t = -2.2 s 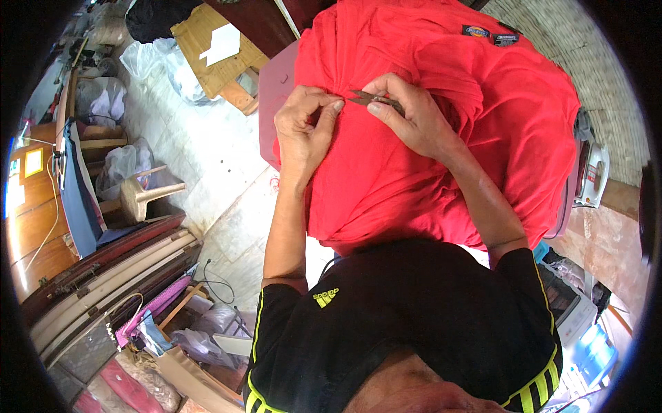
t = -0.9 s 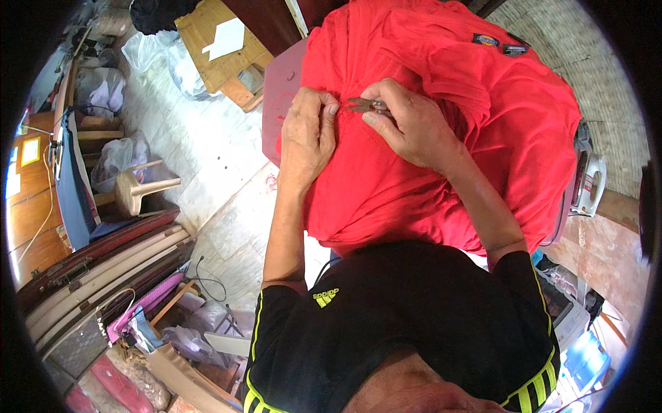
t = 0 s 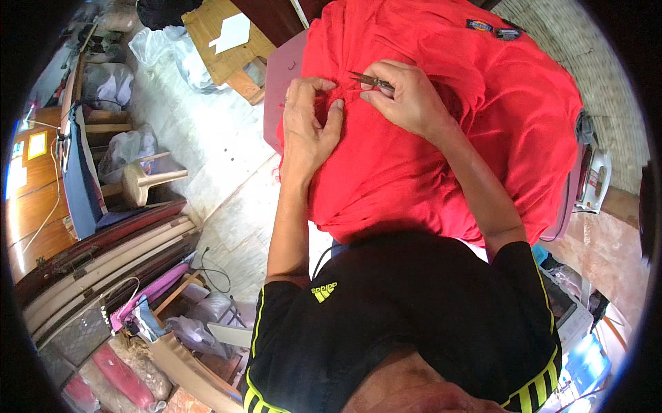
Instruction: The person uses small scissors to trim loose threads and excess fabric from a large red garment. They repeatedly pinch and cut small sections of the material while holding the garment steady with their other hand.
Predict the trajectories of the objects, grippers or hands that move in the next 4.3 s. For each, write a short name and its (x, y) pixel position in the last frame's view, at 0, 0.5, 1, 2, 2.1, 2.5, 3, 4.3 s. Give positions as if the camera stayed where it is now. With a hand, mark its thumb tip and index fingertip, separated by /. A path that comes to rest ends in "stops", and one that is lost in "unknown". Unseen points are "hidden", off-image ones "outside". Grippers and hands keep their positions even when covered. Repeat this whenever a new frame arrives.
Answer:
small metal thread snips: (373, 82) (387, 97) (383, 91) (400, 104) (402, 108) (411, 128) (407, 129) (389, 128)
large red garment: (434, 126) (441, 129) (435, 136) (436, 138) (437, 141) (442, 140) (442, 136) (438, 141)
left hand: (336, 101)/(331, 87) (339, 95)/(344, 89) (368, 116)/(365, 93) (377, 137)/(377, 122) (378, 134)/(380, 128) (371, 124)/(371, 122) (369, 122)/(370, 121) (366, 119)/(366, 119)
right hand: (369, 93)/(368, 81) (374, 108)/(375, 93) (386, 99)/(383, 87) (403, 116)/(396, 101) (406, 117)/(400, 104) (410, 138)/(402, 118) (412, 138)/(401, 116) (394, 135)/(385, 123)

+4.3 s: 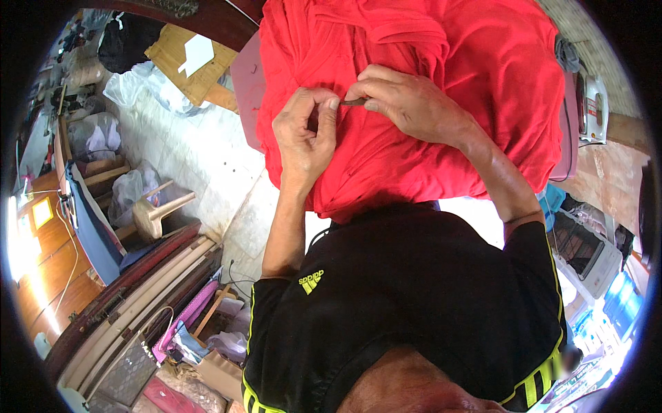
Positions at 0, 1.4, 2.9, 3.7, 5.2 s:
small metal thread snips: (358, 102) (393, 82) (321, 116) (350, 62) (408, 110)
large red garment: (412, 101) (410, 98) (399, 98) (405, 79) (417, 98)
left hand: (332, 100)/(332, 100) (345, 117)/(344, 112) (285, 120)/(287, 123) (319, 93)/(305, 81) (368, 105)/(371, 99)
right hand: (365, 107)/(353, 98) (377, 95)/(366, 68) (326, 124)/(320, 110) (343, 71)/(342, 58) (407, 118)/(408, 96)

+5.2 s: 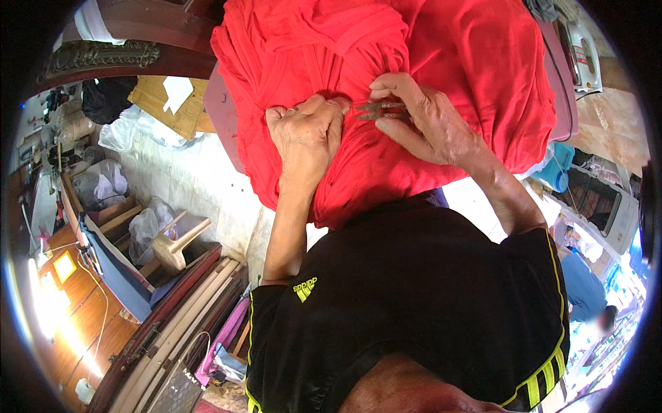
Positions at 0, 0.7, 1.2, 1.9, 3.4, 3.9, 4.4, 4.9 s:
small metal thread snips: (380, 109) (359, 112) (362, 109) (369, 100) (370, 104) (365, 141) (362, 146) (360, 146)
left hand: (340, 112)/(341, 105) (332, 107)/(333, 106) (328, 114)/(329, 108) (339, 105)/(338, 109) (325, 115)/(329, 89) (300, 136)/(305, 123) (305, 114)/(297, 109) (326, 127)/(327, 113)
right hand: (381, 118)/(375, 94) (365, 120)/(366, 107) (373, 114)/(367, 101) (380, 107)/(370, 93) (383, 103)/(363, 92) (368, 133)/(364, 124) (365, 140)/(358, 128) (364, 138)/(354, 128)

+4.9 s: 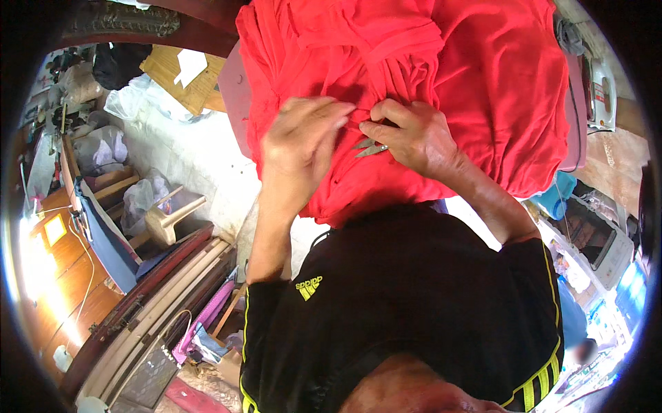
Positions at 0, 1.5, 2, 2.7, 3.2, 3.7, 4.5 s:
small metal thread snips: (372, 147) (378, 128) (381, 109) (389, 114) (377, 116) (420, 94) (413, 110)
large red garment: (405, 99) (403, 97) (407, 98) (408, 98) (405, 102) (413, 90) (419, 94)
left hand: (343, 123)/(347, 109) (336, 125)/(327, 123) (346, 132)/(340, 126) (321, 132)/(320, 134) (345, 131)/(347, 114) (368, 82)/(365, 73) (381, 108)/(380, 106)
right hand: (378, 139)/(370, 128) (377, 132)/(370, 116) (367, 115)/(365, 108) (371, 126)/(367, 110) (369, 123)/(368, 107) (408, 99)/(407, 95) (418, 124)/(418, 104)

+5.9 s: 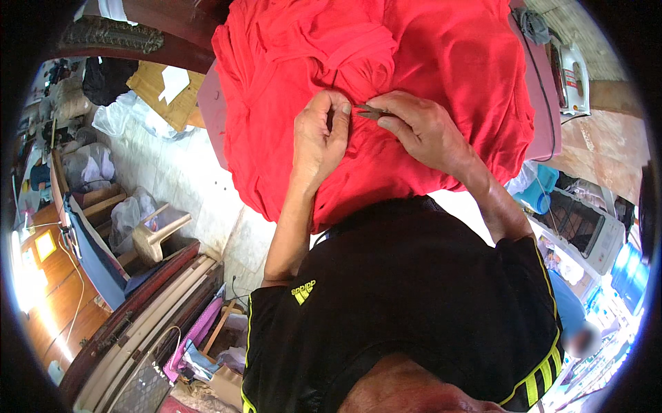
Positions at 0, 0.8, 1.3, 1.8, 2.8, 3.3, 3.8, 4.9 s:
small metal thread snips: (373, 113) (388, 103) (389, 108) (373, 113) (376, 107) (369, 103) (378, 100) (390, 109)
large red garment: (378, 96) (376, 98) (374, 100) (373, 99) (376, 97) (375, 99) (373, 101) (374, 110)
left hand: (343, 109)/(343, 111) (354, 128)/(351, 114) (351, 120)/(357, 107) (326, 114)/(328, 114) (338, 104)/(335, 104) (346, 115)/(339, 103) (321, 120)/(317, 115) (317, 157)/(318, 156)

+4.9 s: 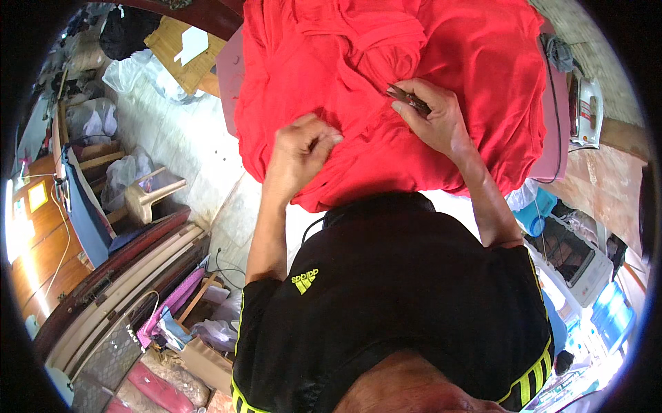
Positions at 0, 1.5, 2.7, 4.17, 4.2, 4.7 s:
small metal thread snips: (409, 99) (390, 98) (363, 131) (352, 95) stops
large red garment: (393, 97) (378, 88) (388, 98) (380, 83) stops
left hand: (328, 132)/(329, 131) (301, 98)/(313, 79) (319, 117)/(320, 108) (339, 108)/(335, 98) stops
right hand: (395, 104)/(395, 87) (382, 109)/(381, 84) (367, 131)/(356, 116) (360, 99)/(359, 93) stops

